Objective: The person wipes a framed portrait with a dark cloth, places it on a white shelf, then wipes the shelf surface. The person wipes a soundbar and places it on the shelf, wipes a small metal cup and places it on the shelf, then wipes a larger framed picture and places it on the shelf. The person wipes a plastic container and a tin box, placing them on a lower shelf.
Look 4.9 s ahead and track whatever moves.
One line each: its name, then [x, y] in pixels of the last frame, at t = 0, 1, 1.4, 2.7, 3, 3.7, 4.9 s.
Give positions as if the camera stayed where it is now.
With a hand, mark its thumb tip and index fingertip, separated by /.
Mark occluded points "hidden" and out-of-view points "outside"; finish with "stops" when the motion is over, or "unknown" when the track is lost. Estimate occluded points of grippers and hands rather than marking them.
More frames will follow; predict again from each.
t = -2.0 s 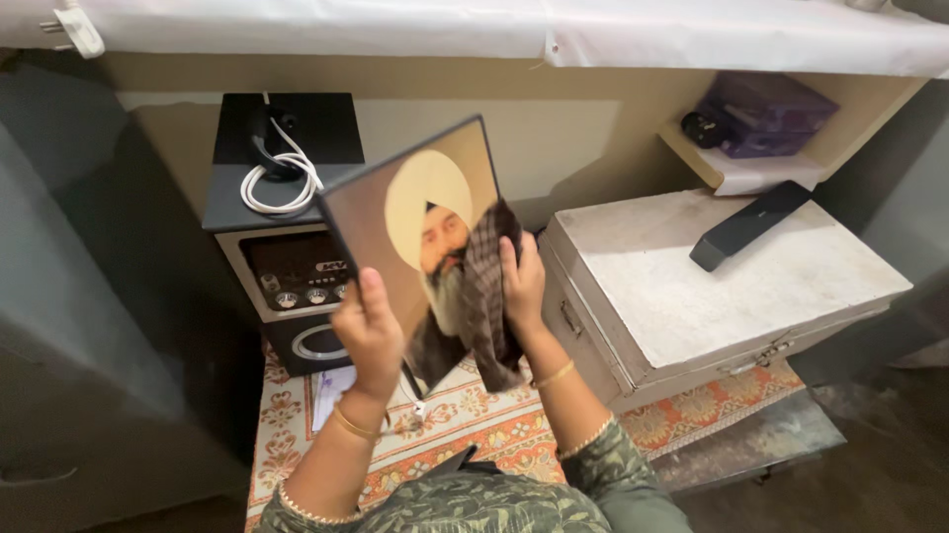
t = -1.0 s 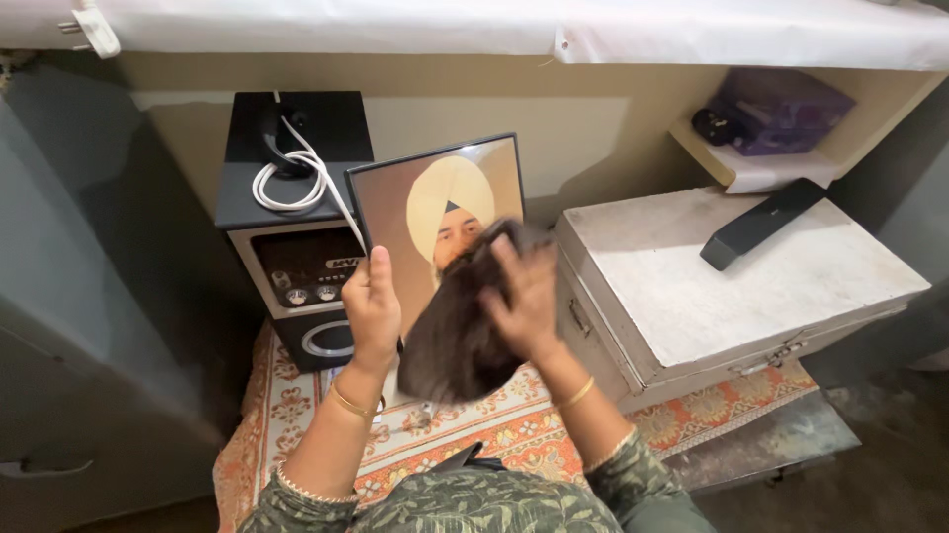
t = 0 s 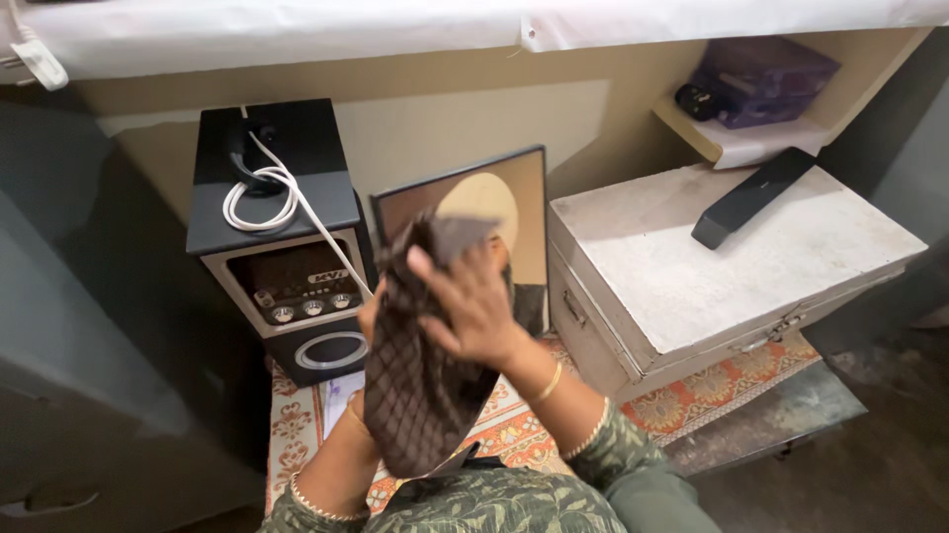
framed portrait of turbaned man: [472, 252] [427, 267] [511, 309] [461, 273] [437, 247] [469, 295] [279, 298]
dark brown cloth: [423, 355] [493, 307] hidden [502, 316] [452, 353] [514, 292] [442, 10]
left hand: [421, 297]/[414, 288] [350, 271]/[366, 305] [451, 291]/[448, 279] [399, 273]/[418, 271] [352, 258]/[382, 261] [414, 284]/[431, 278] [124, 329]/[158, 321]
right hand: [424, 318]/[426, 258] [522, 277]/[542, 240] [534, 298]/[546, 262] [484, 279]/[537, 228] [431, 381]/[437, 344] [484, 251]/[495, 239] outside

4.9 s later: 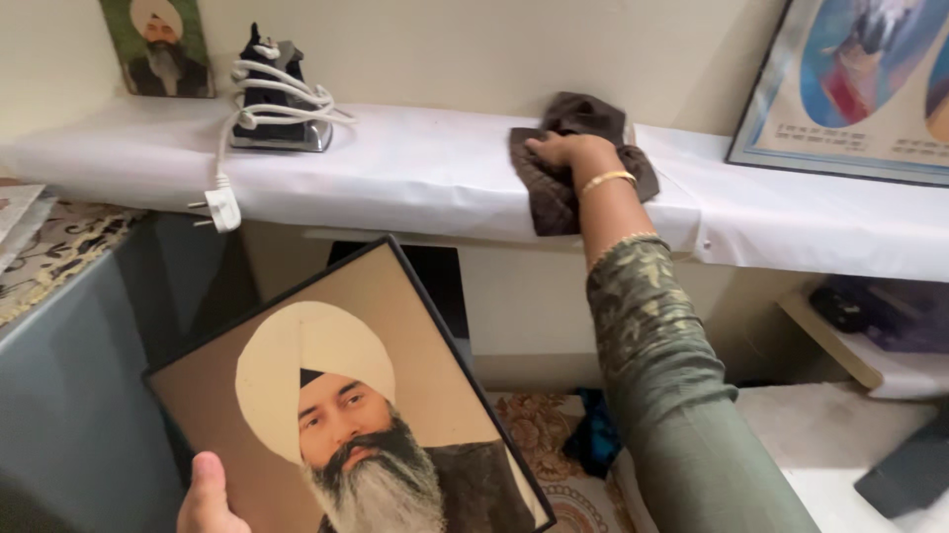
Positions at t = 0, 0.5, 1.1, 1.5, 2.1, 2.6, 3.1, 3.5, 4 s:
framed portrait of turbaned man: [348, 426] [325, 419] [345, 437] [367, 407] [489, 130] [566, 60] [547, 69] [537, 69] [556, 94]
dark brown cloth: [575, 160] [474, 185] [539, 165] [476, 192] [756, 233] [816, 228] stops
left hand: [192, 445]/[226, 432] [172, 458]/[205, 435] [201, 469]/[225, 452] [224, 423]/[261, 404] [366, 54]/[393, 75] [515, 43]/[497, 4] [472, 80]/outside [460, 113]/[506, 57] [499, 85]/[513, 76]
right hand: [528, 142]/[547, 131] [443, 178]/[423, 158] [490, 152]/[512, 141] [444, 178]/[430, 161] [695, 99]/[719, 103] [612, 96]/[633, 82] [602, 135]/[596, 100] [587, 137]/[585, 96] [622, 88]/[609, 75]

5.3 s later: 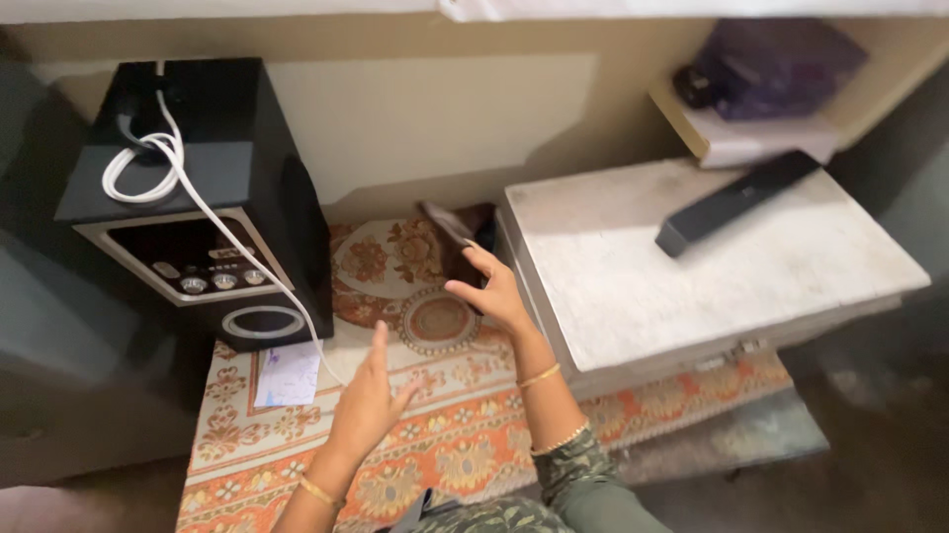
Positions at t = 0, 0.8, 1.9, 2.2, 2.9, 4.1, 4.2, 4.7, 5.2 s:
dark brown cloth: [463, 249] [636, 322] [727, 241] [695, 233] [620, 180] [597, 175] [593, 174] [780, 23] outside
black soundbar: [737, 201] [737, 201] [682, 257] [669, 244] [623, 82] outside stops
left hand: [417, 385]/[376, 326] [653, 391]/[644, 354] [682, 307]/[660, 265] [705, 282]/[677, 248] [597, 92]/[657, 40] outside outside [815, 91]/outside outside
right hand: [453, 285]/[464, 250] [779, 337]/[811, 294] [760, 191]/[773, 180] [758, 208]/[788, 204] [708, 144]/[678, 144] [631, 147]/[633, 146] [631, 149]/[632, 149] [884, 15]/outside outside

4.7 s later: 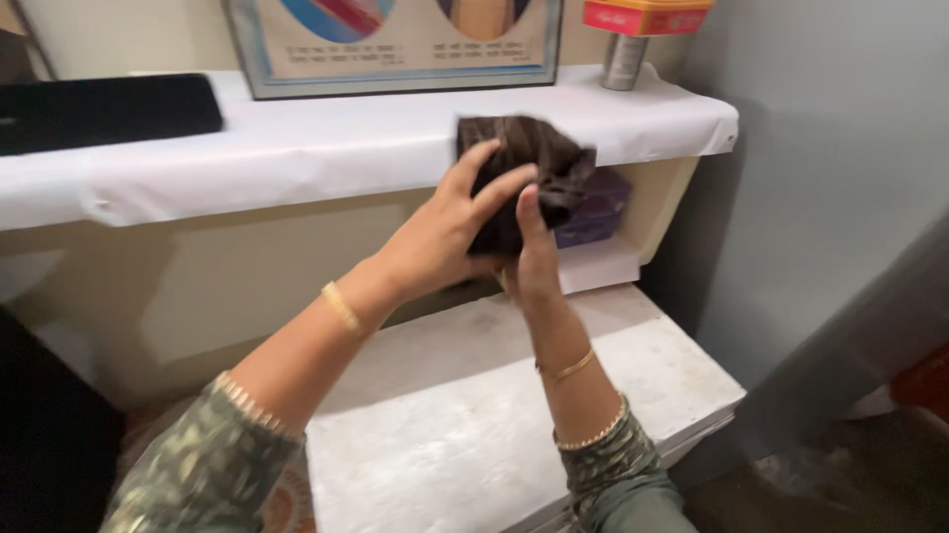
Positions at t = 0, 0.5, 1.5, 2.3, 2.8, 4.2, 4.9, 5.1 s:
dark brown cloth: [526, 175] [555, 101] [564, 104] [561, 90] [560, 87] hidden hidden hidden
orange and red plastic box: [647, 15] [647, 15] [627, 211] [606, 179] stops
small steel cup: [624, 61] [624, 61] [624, 61] [618, 55] [647, 30] outside outside outside
left hand: [499, 269]/[532, 170] [534, 106]/[547, 68] [550, 120]/[543, 87] [572, 103]/[531, 92] [551, 87]/[532, 82] outside [220, 519]/[118, 530] [325, 393]/[271, 366]
right hand: [536, 196]/[513, 167] [642, 74]/[670, 24] [639, 250]/[638, 235] [613, 35]/outside [650, 4]/[662, 3] outside [339, 532]/[322, 498] [369, 451]/[352, 408]

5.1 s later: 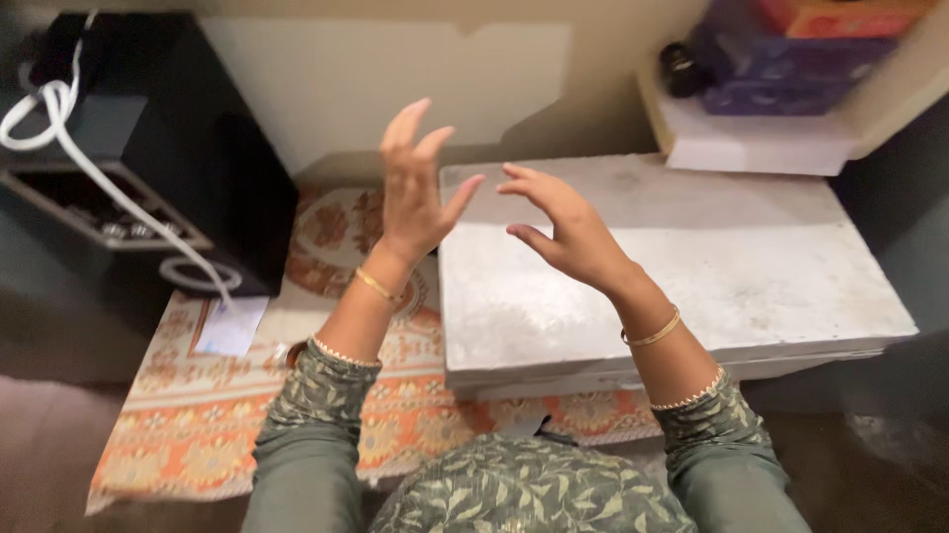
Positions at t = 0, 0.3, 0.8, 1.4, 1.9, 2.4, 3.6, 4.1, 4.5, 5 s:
dark brown cloth: hidden outside outside outside outside outside [781, 318] [558, 263] [729, 246] [729, 329]
large blue-bordered framed picture: outside outside outside outside outside [654, 309] [627, 329] [637, 328] [629, 330] [622, 315]
left hand: [478, 179]/[445, 133] [577, 51]/outside outside outside outside [538, 283]/[540, 271] [504, 289]/[495, 295] [501, 297]/[493, 284] stops
right hand: [510, 233]/[505, 191] [648, 52]/outside outside outside outside outside [713, 331]/[733, 295] [524, 299]/[522, 258] [673, 244]/[697, 214] [662, 340]/[680, 300]

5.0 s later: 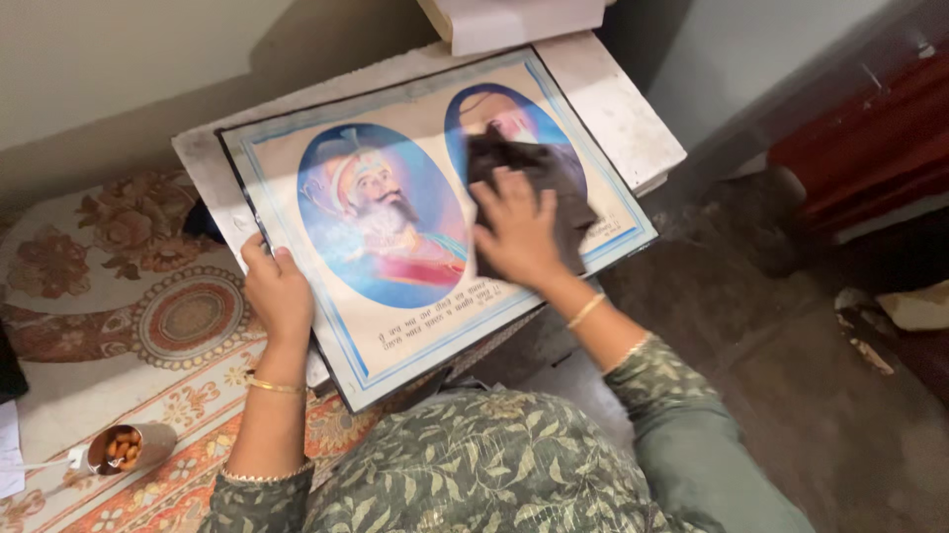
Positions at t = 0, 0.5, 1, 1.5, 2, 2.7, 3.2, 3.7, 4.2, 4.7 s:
dark brown cloth: [531, 200] [464, 265] [577, 169] [408, 222] [537, 123] [408, 113] [554, 115] [329, 235] [579, 155] [376, 217]
large blue-bordered framed picture: [433, 219] [429, 207] [428, 214] [434, 220] [447, 230] [459, 226] [446, 231] [442, 228] stops
left hand: [281, 250]/[261, 235] [277, 254]/[259, 238] [274, 251]/[256, 238] [273, 254]/[258, 241] [280, 252]/[261, 237] [280, 251]/[264, 240] [282, 252]/[264, 239] [260, 243]/[269, 244] stops
right hand: [476, 234]/[480, 185] [443, 332]/[425, 283] [525, 194]/[536, 153] [386, 281]/[366, 233] [486, 135]/[505, 102] [363, 151]/[360, 107] [500, 117]/[522, 87] [306, 303]/[274, 254] [527, 179]/[537, 138] [345, 277]/[324, 227]

